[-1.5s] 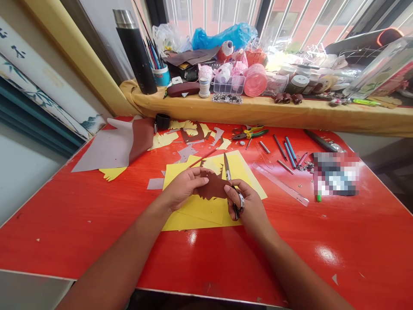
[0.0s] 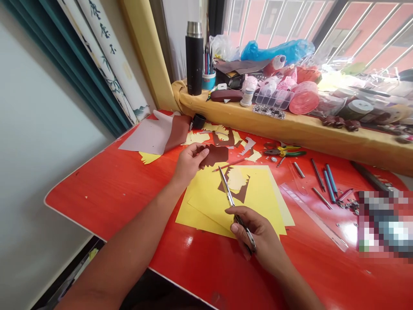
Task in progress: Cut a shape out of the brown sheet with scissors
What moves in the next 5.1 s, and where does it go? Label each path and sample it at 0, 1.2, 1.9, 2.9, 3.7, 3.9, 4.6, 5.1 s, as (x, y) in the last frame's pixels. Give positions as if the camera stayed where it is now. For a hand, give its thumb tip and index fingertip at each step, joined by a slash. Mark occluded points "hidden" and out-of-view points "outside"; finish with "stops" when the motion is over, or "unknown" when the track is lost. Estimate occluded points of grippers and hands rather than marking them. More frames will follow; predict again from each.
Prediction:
small brown cutout with jagged edge: (214, 155) (221, 159) (224, 162) stops
left hand: (212, 149)/(206, 152) (218, 153)/(212, 154) (223, 156)/(216, 158) stops
right hand: (227, 220)/(225, 215) (226, 233)/(220, 213) (228, 233)/(222, 212) (228, 231)/(223, 214) (226, 228)/(223, 215) stops

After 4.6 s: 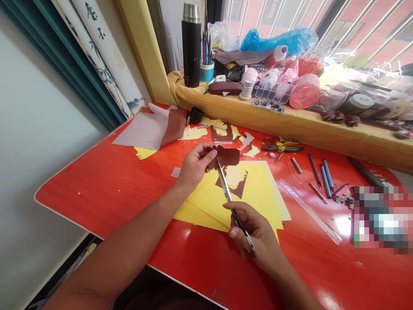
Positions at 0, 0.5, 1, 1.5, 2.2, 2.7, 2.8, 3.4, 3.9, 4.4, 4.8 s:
small brown cutout with jagged edge: (223, 158) (223, 157) (223, 157) (224, 158) (224, 157) (224, 158) (224, 158) (218, 154) (210, 146) (227, 164) (241, 172)
metal scissors with dark handles: (231, 202) (231, 203) (231, 202) (231, 202) (230, 202) (231, 203) (231, 203) (229, 204) (239, 198) (250, 195) (250, 199)
left hand: (221, 150)/(214, 153) (221, 150)/(213, 153) (221, 149)/(212, 154) (222, 151)/(215, 155) (221, 150)/(213, 154) (222, 151)/(214, 156) (222, 151)/(214, 155) (217, 148)/(207, 152) (207, 142)/(199, 149) (227, 161)/(220, 156) (242, 174)/(238, 169)
right hand: (224, 226)/(221, 210) (224, 224)/(222, 211) (226, 223)/(222, 209) (226, 224)/(222, 210) (224, 225)/(222, 210) (225, 223)/(223, 211) (224, 224)/(222, 211) (221, 224)/(219, 213) (231, 213)/(228, 207) (240, 198)/(237, 200) (240, 198)/(237, 198)

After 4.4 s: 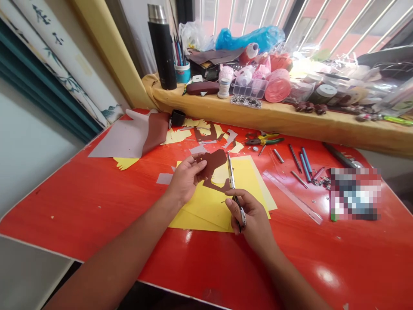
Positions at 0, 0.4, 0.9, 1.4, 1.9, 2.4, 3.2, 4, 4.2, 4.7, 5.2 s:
small brown cutout with jagged edge: (211, 164) (224, 170) (234, 179) (231, 185) (221, 181) (211, 175) (206, 174) stops
metal scissors with dark handles: (234, 191) (235, 195) (243, 188) (251, 188) (246, 186) (231, 191) (222, 197) stops
left hand: (210, 161)/(203, 156) (225, 172)/(222, 167) (236, 183)/(233, 176) (239, 189)/(235, 185) (227, 176)/(221, 176) (218, 164)/(213, 173) (212, 163)/(205, 174) stops
right hand: (224, 196)/(224, 198) (225, 196)/(224, 196) (236, 191)/(234, 192) (243, 188)/(244, 191) (241, 189)/(236, 190) (223, 211)/(218, 196) (214, 218)/(212, 204) stops

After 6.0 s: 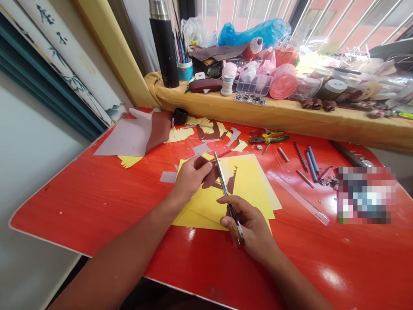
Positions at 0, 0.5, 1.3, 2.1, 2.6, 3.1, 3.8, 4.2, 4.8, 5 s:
small brown cutout with jagged edge: (209, 173) (208, 173) (208, 173) (209, 173) (209, 173) (210, 169) (219, 176) (221, 185) (229, 195) (235, 191)
metal scissors with dark handles: (226, 195) (225, 196) (224, 196) (227, 196) (225, 196) (235, 189) (241, 188) (246, 186) (244, 188) (247, 188)
left hand: (213, 163)/(206, 172) (212, 162)/(206, 171) (214, 163)/(207, 172) (212, 162)/(206, 170) (213, 161)/(207, 171) (214, 158)/(212, 161) (222, 169)/(218, 167) (232, 183)/(229, 178) (237, 196)/(234, 191) (237, 194)/(235, 194)
right hand: (217, 215)/(215, 205) (215, 217)/(214, 205) (215, 217)/(214, 206) (218, 215)/(217, 206) (215, 216)/(215, 206) (228, 199)/(226, 195) (234, 192)/(230, 190) (238, 189)/(233, 188) (235, 192)/(236, 199) (238, 191)/(241, 198)

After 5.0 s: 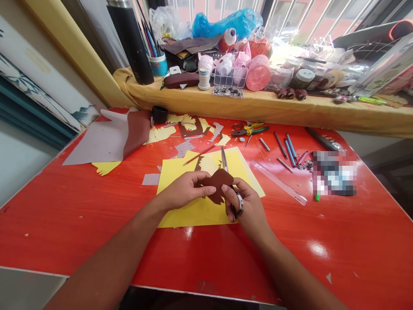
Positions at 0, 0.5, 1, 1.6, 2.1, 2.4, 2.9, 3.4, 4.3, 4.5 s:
small brown cutout with jagged edge: (217, 185) (194, 159) (184, 152) (171, 146) (180, 150) (184, 151) (187, 153) stops
metal scissors with dark handles: (229, 181) (219, 187) (210, 191) (198, 199) (198, 199) (199, 199) stops
left hand: (219, 188)/(219, 188) (197, 156)/(191, 161) (181, 146)/(180, 154) (168, 140)/(163, 147) (177, 144)/(171, 152) (181, 146)/(175, 153) stops
right hand: (220, 185)/(224, 191) (211, 192)/(212, 194) (201, 202)/(204, 202) (194, 223)/(193, 206) (193, 227)/(193, 208) (195, 225)/(194, 206) (195, 224)/(194, 206) (195, 223)/(194, 205) (194, 222)/(197, 209) (194, 222)/(197, 209)

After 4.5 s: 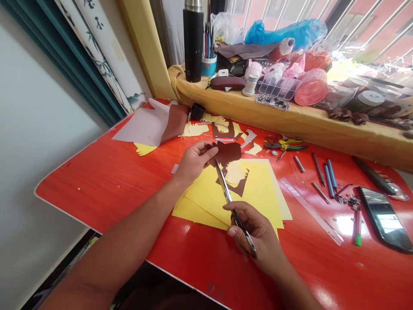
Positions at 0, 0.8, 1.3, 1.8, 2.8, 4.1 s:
small brown cutout with jagged edge: (225, 154) (215, 143) (216, 144) (222, 150) (222, 151) (224, 153)
left hand: (223, 148)/(212, 154) (213, 139)/(203, 145) (214, 140)/(203, 146) (219, 145)/(209, 150) (220, 146)/(210, 150) (223, 148)/(212, 152)

